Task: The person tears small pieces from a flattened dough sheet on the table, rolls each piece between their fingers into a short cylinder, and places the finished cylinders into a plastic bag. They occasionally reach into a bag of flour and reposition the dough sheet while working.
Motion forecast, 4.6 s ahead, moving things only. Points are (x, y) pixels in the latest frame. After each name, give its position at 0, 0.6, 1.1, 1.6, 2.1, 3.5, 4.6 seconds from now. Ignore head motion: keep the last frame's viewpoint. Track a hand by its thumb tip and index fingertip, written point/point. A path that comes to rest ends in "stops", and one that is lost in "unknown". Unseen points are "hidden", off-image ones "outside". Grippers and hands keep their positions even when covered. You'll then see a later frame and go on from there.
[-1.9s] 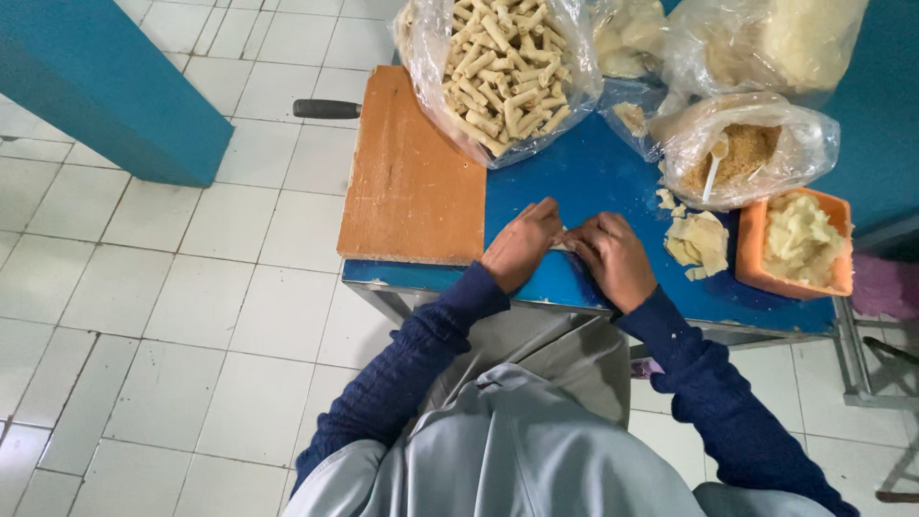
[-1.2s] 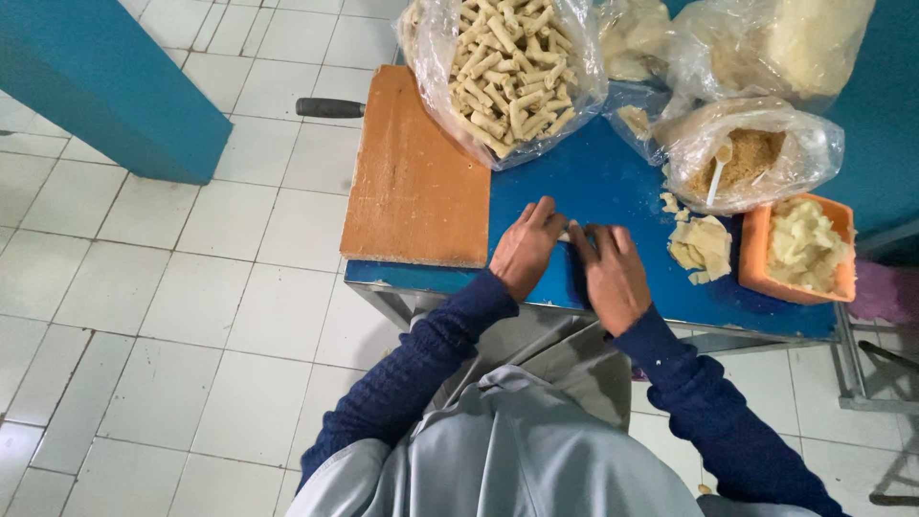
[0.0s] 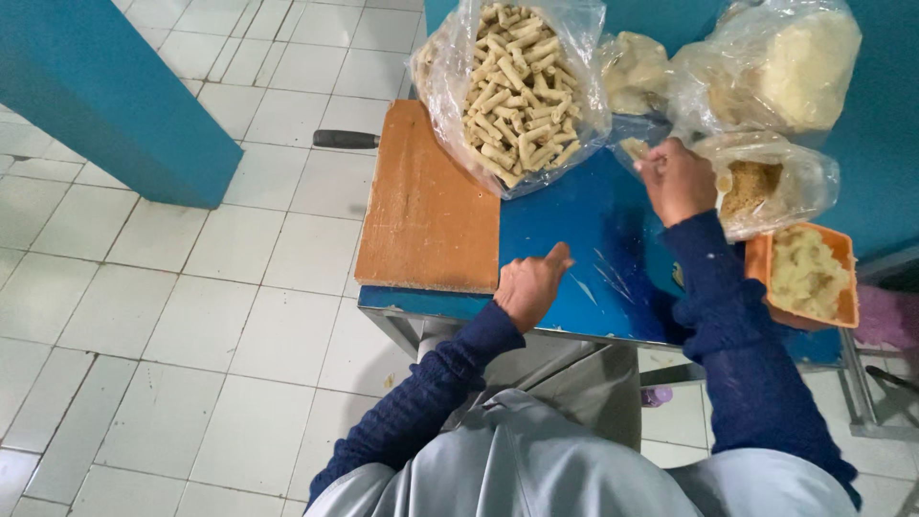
stack of thin dough sheets: hidden hidden hidden hidden (635, 76) (624, 150) (568, 256)
narrow clear plastic bag of dough sheets: (635, 95) (635, 95) (641, 109) (636, 106) (645, 113) (628, 117) (628, 117)
left hand: (568, 264)/(559, 262) (572, 269)/(553, 273) (571, 272)/(551, 273) (577, 281)/(559, 278) (579, 282)/(560, 282) (573, 265)/(555, 262) (538, 255)/(548, 256)
right hand: (646, 161)/(658, 155) (658, 181)/(659, 168) (630, 123)/(628, 113) (608, 88)/(613, 66) (624, 103)/(630, 63) (622, 129)/(644, 115) (610, 268)/(614, 236)

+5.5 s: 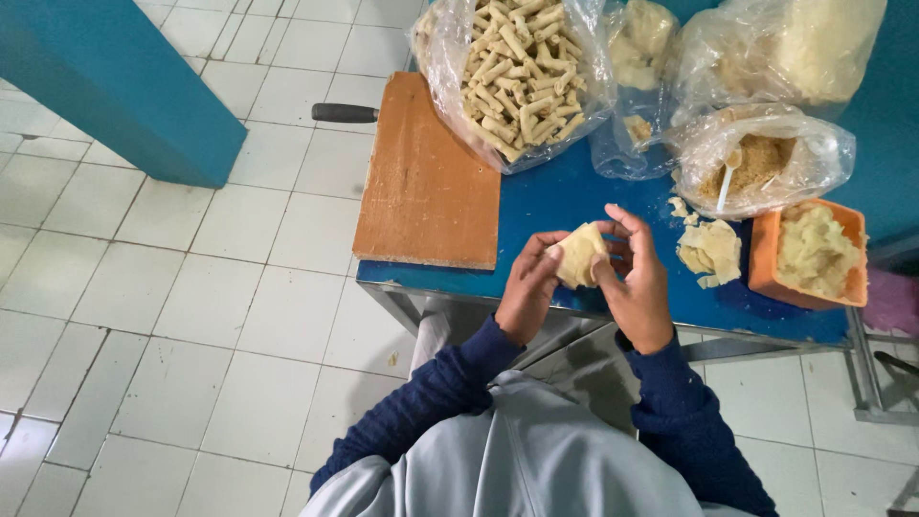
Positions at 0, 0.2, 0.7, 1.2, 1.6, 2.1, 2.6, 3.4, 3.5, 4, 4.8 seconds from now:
stack of thin dough sheets: (580, 254) (580, 261) (573, 256) (578, 241) (576, 243) (562, 261) (555, 260) (553, 261) (551, 260) (579, 280) (563, 267)
crumpled dough scrap: (638, 129) (638, 129) (638, 129) (638, 129) (638, 129) (638, 129) (638, 129) (649, 138) (650, 138) (598, 255) (603, 272)
thin dough sheet: hidden hidden hidden hidden hidden (579, 253) (575, 202) (582, 204) stops
left hand: (554, 252)/(567, 240) (569, 250)/(568, 246) (556, 244)/(552, 243) (585, 271)/(580, 242) (551, 249)/(564, 221) (564, 264)/(558, 219) (551, 263)/(534, 243) (549, 259)/(534, 234) (548, 262)/(535, 236) (578, 259)/(580, 250) (568, 262)/(567, 245)
right hand: (595, 259)/(609, 209) (598, 263)/(611, 212) (591, 260)/(591, 237) (603, 253)/(602, 233) (581, 270)/(585, 248) (594, 254)/(588, 257) (587, 218)/(583, 210) (651, 131)/(644, 111) (653, 139)/(648, 113) (610, 255)/(609, 226) (627, 259)/(621, 249)

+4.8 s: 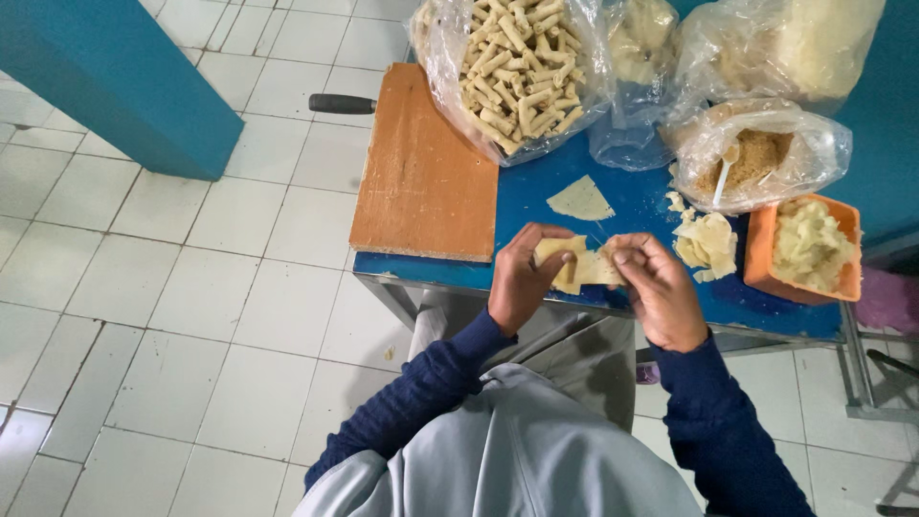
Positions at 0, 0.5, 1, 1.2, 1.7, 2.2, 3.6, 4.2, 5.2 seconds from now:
stack of thin dough sheets: (560, 261) (572, 247) (555, 253) (547, 255) (533, 250) (530, 251) (557, 258) (555, 263) (547, 262)
crumpled dough scrap: (600, 267) (709, 242) stops
thin dough sheet: hidden hidden (572, 248) (585, 238) (576, 203) (581, 209) stops
left hand: (566, 256)/(564, 239) (547, 237)/(563, 221) (567, 256)/(547, 231) (552, 251)/(536, 231) (532, 251)/(526, 235) (525, 251)/(501, 213) (568, 255)/(546, 233) (560, 259)/(551, 238) (548, 252)/(537, 232)
right hand: (624, 254)/(618, 244) (575, 271)/(580, 245) (581, 255)/(574, 253) (607, 233)/(603, 231) (583, 222)/(580, 217) (670, 212)/(664, 197) (582, 256)/(574, 255) (582, 256)/(577, 258) (603, 254)/(588, 247)

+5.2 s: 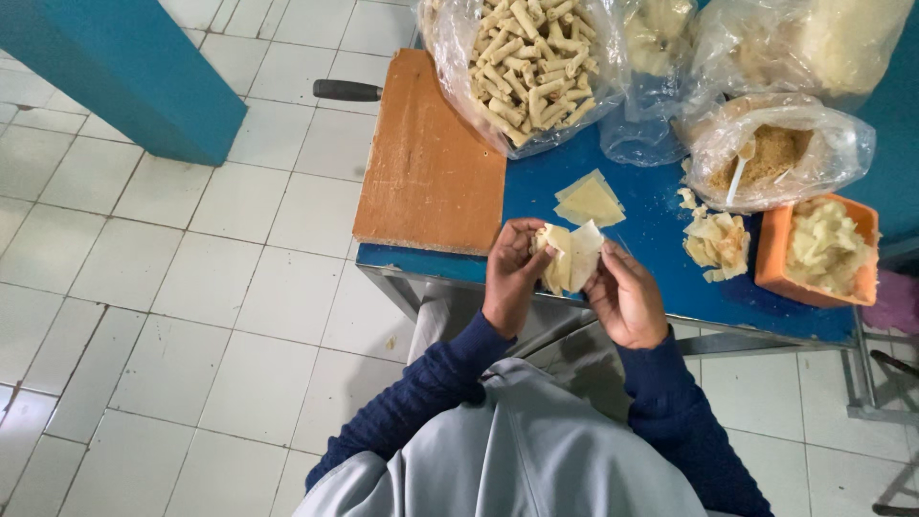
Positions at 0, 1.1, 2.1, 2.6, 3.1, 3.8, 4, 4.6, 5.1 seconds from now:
stack of thin dough sheets: (553, 257) (539, 249) (544, 255) (539, 260) (535, 253) (563, 247) (562, 248) (555, 254) (529, 244)
thin dough sheet: (584, 254) (584, 211) (588, 210) (588, 210) hidden hidden hidden hidden hidden
thin dough sheet: hidden hidden (574, 256) (643, 188) (586, 220) (589, 212) (589, 212) (589, 212) hidden
thin dough sheet: hidden hidden hidden hidden hidden hidden hidden (591, 253) (583, 222)
left hand: (554, 246)/(543, 226) (527, 242)/(515, 221) (544, 246)/(534, 225) (536, 247)/(528, 231) (526, 242)/(520, 227) (564, 247)/(548, 219) (568, 251)/(550, 219) (559, 244)/(542, 217) (529, 238)/(511, 210)
right hand: (609, 249)/(594, 242) (582, 228)/(584, 223) (583, 239)/(581, 238) (651, 188)/(652, 187) (589, 241)/(587, 235) (578, 245)/(586, 236) (574, 253)/(587, 244) (611, 244)/(607, 242) (593, 246)/(591, 239)

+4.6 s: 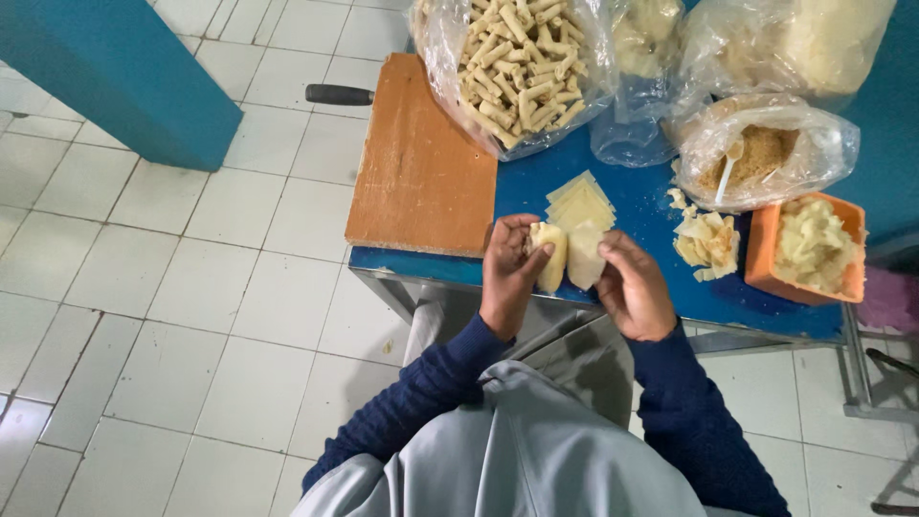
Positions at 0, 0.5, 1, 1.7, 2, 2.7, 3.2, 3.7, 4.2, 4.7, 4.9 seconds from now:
stack of thin dough sheets: (549, 256) (522, 246) (532, 245) (552, 254) (558, 259) (547, 257) (512, 240) (526, 247) (554, 265) stops
thin dough sheet: (584, 254) (576, 224) (579, 222) (580, 216) (580, 216) (580, 216) hidden hidden hidden hidden hidden
thin dough sheet: hidden hidden hidden hidden hidden (576, 257) (575, 235) (576, 238) stops
left hand: (552, 246)/(536, 219) (522, 240)/(504, 213) (520, 235)/(512, 216) (565, 255)/(548, 229) (567, 257)/(549, 229) (553, 252)/(540, 224) (517, 240)/(499, 212) (532, 247)/(514, 219) (562, 267)/(548, 236) stops
right hand: (604, 245)/(601, 243) (587, 247)/(584, 240) (577, 255)/(573, 241) (568, 258)/(573, 255) (579, 257)/(573, 254) (595, 248)/(591, 245) (582, 242)/(585, 236) (582, 255)/(579, 243) (575, 271)/(573, 269) (579, 264)/(573, 266) (569, 270)/(571, 266)

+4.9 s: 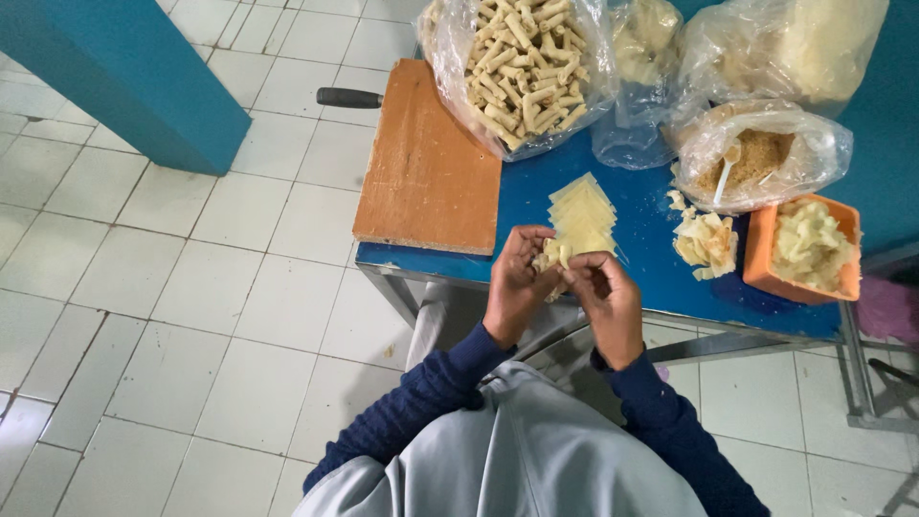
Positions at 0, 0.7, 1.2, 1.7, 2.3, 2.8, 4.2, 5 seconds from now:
stack of thin dough sheets: (551, 264) (522, 249) (522, 247) (545, 256) (531, 252) (525, 250) (564, 267) (461, 199)
thin dough sheet: hidden (633, 223) (580, 249) (581, 252) (583, 255) hidden hidden hidden
thin dough sheet: hidden hidden hidden (577, 260) (634, 241) (579, 258) hidden hidden
left hand: (557, 270)/(549, 236) (524, 250)/(512, 218) (521, 245)/(509, 216) (541, 256)/(531, 221) (527, 254)/(515, 221) (520, 253)/(509, 223) (559, 263)/(555, 235) (457, 206)/(451, 173)
right hand: (570, 272)/(573, 268) (647, 228)/(651, 226) (574, 273)/(572, 265) (592, 250)/(593, 252) (651, 239)/(649, 234) (585, 278)/(580, 265) (609, 265)/(595, 253) (580, 286)/(575, 276)

